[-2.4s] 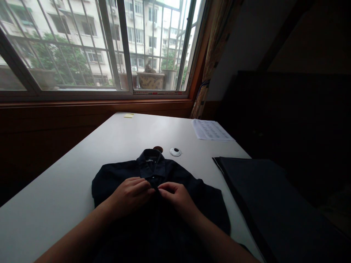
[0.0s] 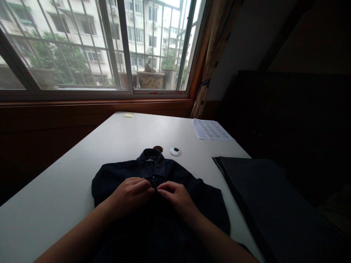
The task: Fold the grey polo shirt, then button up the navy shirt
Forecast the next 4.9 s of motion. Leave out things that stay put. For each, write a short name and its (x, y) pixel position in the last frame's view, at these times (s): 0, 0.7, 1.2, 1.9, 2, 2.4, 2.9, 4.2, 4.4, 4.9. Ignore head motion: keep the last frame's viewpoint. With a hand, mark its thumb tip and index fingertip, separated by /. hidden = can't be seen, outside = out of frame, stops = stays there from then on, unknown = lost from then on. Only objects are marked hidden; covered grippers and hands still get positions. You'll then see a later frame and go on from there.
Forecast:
left hand: (152, 193)/(152, 193) (152, 191)/(153, 190) (151, 191)/(152, 190) (151, 192)/(156, 188) (151, 192)/(155, 189) (151, 192)/(154, 191) (151, 194)/(153, 192) stops

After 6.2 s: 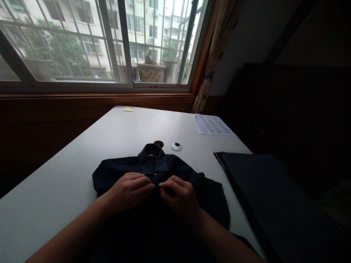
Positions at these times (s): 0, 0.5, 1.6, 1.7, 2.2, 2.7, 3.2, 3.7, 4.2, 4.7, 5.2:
left hand: (151, 190)/(154, 190) (150, 191)/(154, 188) (149, 192)/(151, 193) (149, 192)/(152, 194) (149, 194)/(153, 196) (150, 195)/(151, 200) (149, 196)/(155, 198) (148, 194)/(154, 198) (149, 196)/(153, 200) (145, 194)/(149, 198) (147, 179)/(150, 180)
right hand: (162, 188)/(159, 188) (162, 188)/(159, 188) (158, 192)/(157, 192) (158, 194)/(157, 192) (159, 194)/(158, 192) (162, 191)/(159, 191) (162, 189)/(159, 190) (162, 189)/(159, 190) (160, 191)/(159, 192) (158, 194)/(154, 191) (162, 186)/(161, 189)

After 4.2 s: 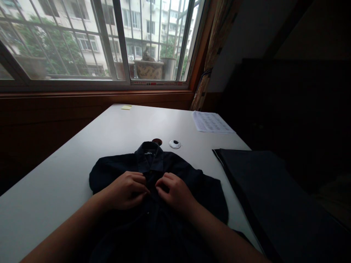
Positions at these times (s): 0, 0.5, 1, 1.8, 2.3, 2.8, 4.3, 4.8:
left hand: (146, 194)/(151, 198) (143, 192)/(147, 196) (145, 177)/(148, 178) (147, 179)/(153, 167) (147, 179)/(154, 164) (148, 179)/(154, 164) (147, 180)/(153, 171) (147, 179)/(153, 171)
right hand: (158, 189)/(157, 190) (156, 191)/(152, 189) (160, 184)/(159, 187) (164, 173)/(162, 182) (163, 174)/(162, 183) (163, 173)/(162, 183) (164, 174)/(165, 187) (165, 174)/(167, 189)

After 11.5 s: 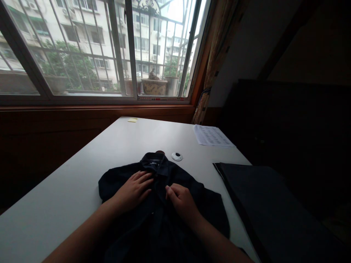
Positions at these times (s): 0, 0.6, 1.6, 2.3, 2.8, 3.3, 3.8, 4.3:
left hand: (150, 190)/(156, 181) (150, 190)/(156, 181) (150, 190)/(156, 181) (150, 189)/(156, 179) (146, 183)/(154, 177) (145, 179)/(148, 181) (145, 176)/(150, 177) (144, 154)/(144, 156)
right hand: (167, 186)/(169, 201) (167, 186)/(169, 200) (167, 186)/(169, 201) (166, 191)/(168, 203) (186, 236)/(185, 233) (189, 226)/(188, 233) (192, 205)/(191, 209) (186, 186)/(183, 189)

